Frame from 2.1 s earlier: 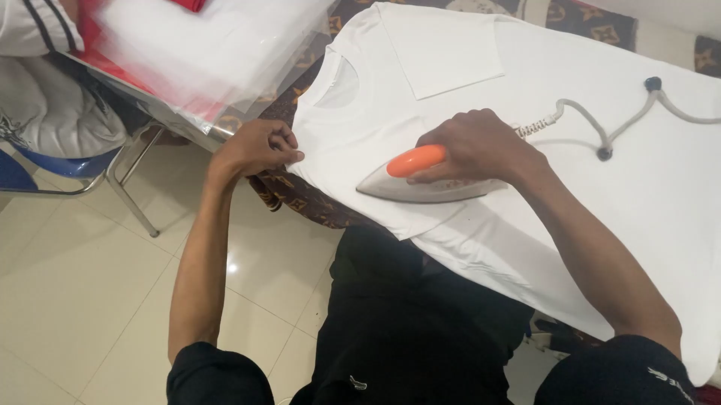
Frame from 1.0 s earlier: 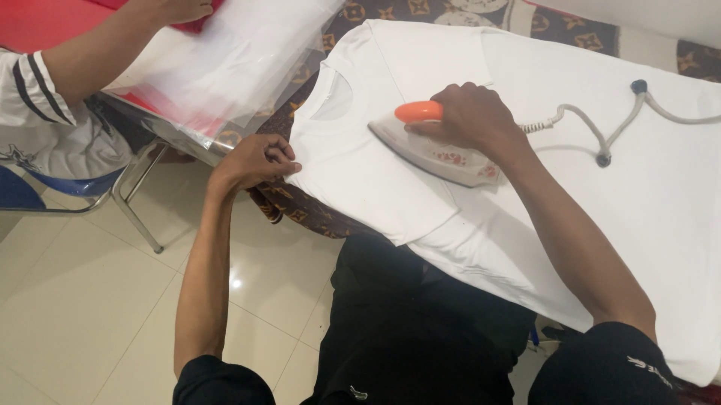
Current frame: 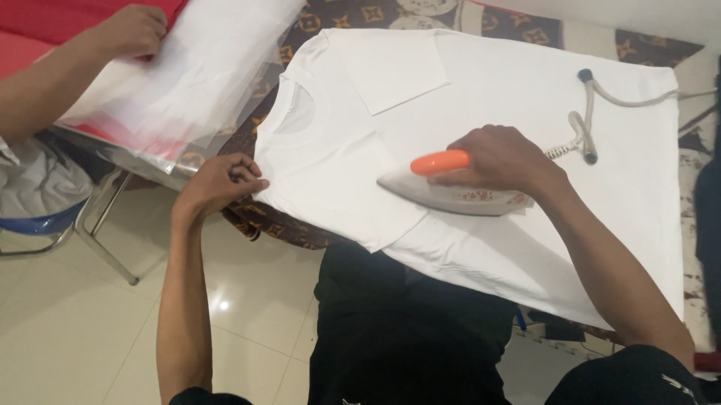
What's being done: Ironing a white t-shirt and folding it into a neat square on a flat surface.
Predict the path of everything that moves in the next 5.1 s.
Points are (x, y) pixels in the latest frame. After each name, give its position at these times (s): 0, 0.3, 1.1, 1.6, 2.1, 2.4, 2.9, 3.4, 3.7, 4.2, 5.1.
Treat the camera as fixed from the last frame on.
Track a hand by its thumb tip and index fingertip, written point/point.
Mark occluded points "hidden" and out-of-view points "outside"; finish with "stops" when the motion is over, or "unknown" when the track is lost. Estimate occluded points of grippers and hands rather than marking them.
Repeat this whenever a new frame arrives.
white t-shirt: (473, 178) (463, 162) (466, 184) (462, 180) (468, 176) (472, 172) stops
orange and white corded iron: (456, 183) (493, 225) outside outside outside outside outside stops
left hand: (265, 187)/(259, 177) (265, 189)/(262, 180) (262, 202)/(264, 186) (264, 197)/(267, 181) (266, 191)/(269, 175) (268, 191)/(270, 175) (273, 189)/(274, 174) (275, 187)/(277, 174) (276, 189)/(277, 175) (274, 190)/(276, 174) (283, 188)/(260, 199)
right hand: (437, 189)/(448, 176) (497, 238)/(491, 217) outside outside outside outside outside outside (620, 124)/(636, 94) outside (542, 81)/(535, 60)

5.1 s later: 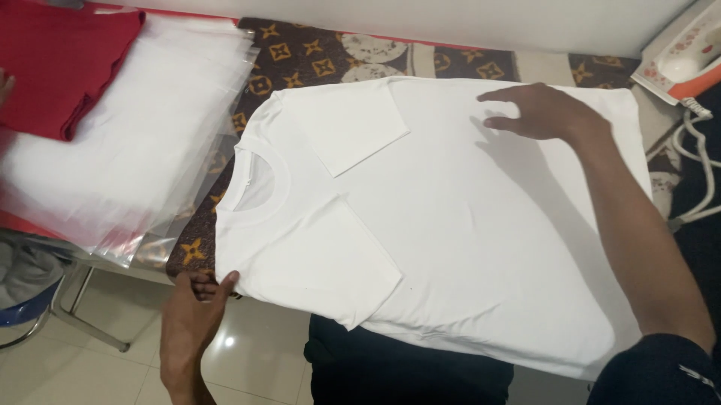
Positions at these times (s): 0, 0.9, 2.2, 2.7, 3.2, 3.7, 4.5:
white t-shirt: (437, 219) (435, 217) (446, 209) (449, 275) (441, 282) (427, 169) (428, 145)
left hand: (234, 273)/(213, 284) (238, 302)/(244, 266) (205, 246)/(224, 226) (141, 286)/(154, 283) (125, 238)/(128, 219) (252, 66)/(251, 61) (294, 45)/(285, 39)
right hand: (490, 123)/(481, 100) (418, 200)/(416, 178) (684, 316)/(675, 296) outside/(719, 404) outside (650, 91)/(647, 88) (574, 64)/(576, 53)

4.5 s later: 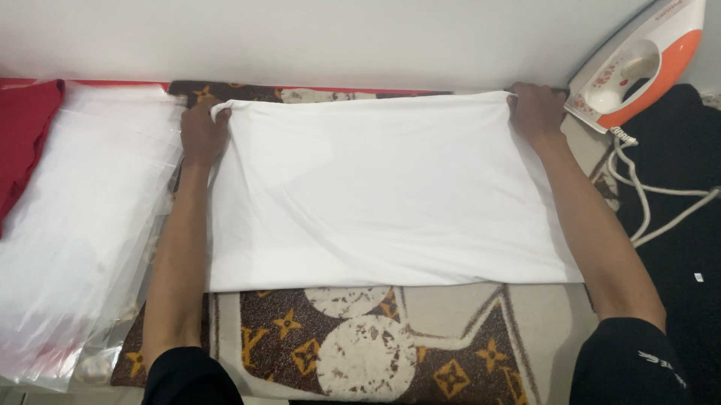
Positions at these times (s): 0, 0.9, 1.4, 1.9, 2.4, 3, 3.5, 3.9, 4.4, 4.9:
white t-shirt: (383, 191) (381, 195) (385, 199) (380, 209) (381, 217) (381, 233) (384, 242) (382, 241) (386, 240) (390, 229)
left hand: (229, 108)/(218, 102) (181, 283)/(177, 269) (197, 275)/(196, 256) (175, 311)/(173, 283) (167, 316)/(162, 285) (166, 342)/(126, 308) (184, 379)/(159, 334) (187, 401)/(179, 358) (209, 181)/(210, 170) (262, 122)/(250, 108)
right hand: (512, 100)/(512, 88) (573, 284)/(596, 231) (596, 258)/(599, 223) (571, 321)/(586, 250) (573, 316)/(609, 247) (601, 289)/(596, 267) (595, 355)/(606, 299) (604, 381)/(587, 317) (570, 267)/(572, 229) (477, 102)/(472, 93)

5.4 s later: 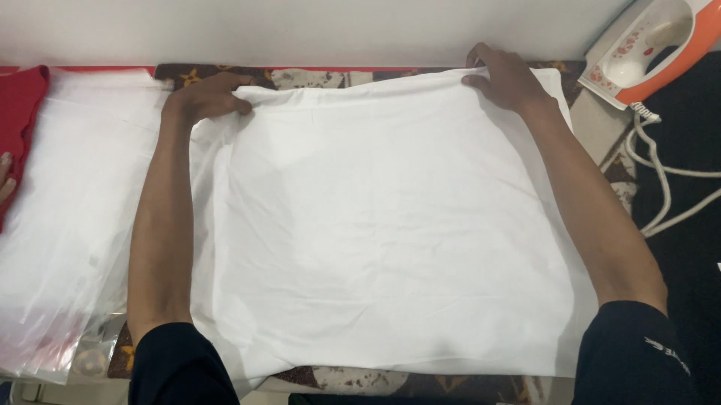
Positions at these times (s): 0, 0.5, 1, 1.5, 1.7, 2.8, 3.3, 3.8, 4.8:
white t-shirt: (389, 223) (385, 216) (385, 216) (383, 213) (383, 213) (375, 208) (378, 216) (381, 216) (393, 218)
left hand: (247, 107)/(257, 106) (247, 75)/(230, 75) (251, 73)/(245, 78) (256, 81)/(243, 81) (258, 85)/(238, 74) (198, 160)/(194, 141) (181, 158)/(177, 140) (188, 90)/(196, 124) (217, 76)/(205, 75)
right hand: (466, 78)/(471, 69) (460, 72)/(464, 69) (459, 70)/(474, 76) (475, 69)/(502, 72) (484, 67)/(509, 71) (705, 9)/outside (685, 25)/(712, 22) (689, 27)/(692, 19) (691, 30)/(694, 20)

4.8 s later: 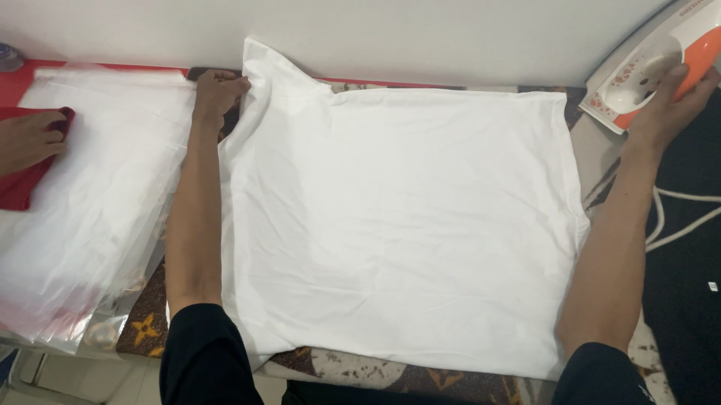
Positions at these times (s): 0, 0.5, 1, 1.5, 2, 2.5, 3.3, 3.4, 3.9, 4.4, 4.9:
orange and white corded iron: (651, 73) (680, 73) (497, 156) (529, 116) (509, 124) (476, 138) (424, 120) (408, 128) (387, 118) (365, 113) (333, 119)
left hand: (246, 80)/(235, 79) (218, 80)/(220, 83) (241, 90)/(229, 92) (243, 102)/(234, 94) (250, 143)/(221, 110) (233, 160)/(221, 142) (212, 160)/(196, 138) (211, 160)/(192, 139) (199, 158)/(189, 147) (184, 155)/(184, 153) (187, 157)/(184, 145)
right hand: (687, 65)/(690, 57) (712, 43)/outside (484, 145)/(491, 134) (512, 86)/(541, 105) (495, 104)/(524, 115) (466, 122)/(482, 128) (394, 95)/(425, 103) (383, 112)/(416, 113) (355, 101)/(389, 103) (325, 94)/(360, 96) (297, 105)/(329, 104)

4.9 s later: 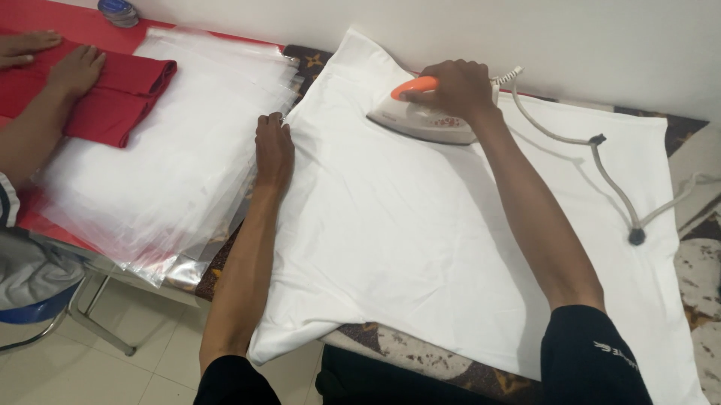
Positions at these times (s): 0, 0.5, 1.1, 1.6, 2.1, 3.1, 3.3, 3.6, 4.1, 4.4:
orange and white corded iron: (426, 113) (407, 103) (405, 94) (390, 96) (369, 87) (370, 90) (367, 103) (367, 109) (375, 112) (361, 105)
left hand: (283, 127)/(282, 116) (280, 122)/(283, 122) (282, 126)/(272, 110) (287, 130)/(276, 118) (286, 117)/(285, 132) (287, 119)/(282, 129) (286, 125)/(285, 120) (284, 132)/(300, 120) (286, 123)/(290, 120) (282, 125)/(290, 120)
right hand: (402, 92)/(431, 96) (379, 86)/(411, 89) (377, 67)/(412, 73) (364, 75)/(397, 77) (338, 67)/(372, 68) (338, 70)/(369, 71) (342, 93)/(372, 86) (348, 96)/(371, 96) (352, 99)/(380, 99) (332, 89)/(362, 88)

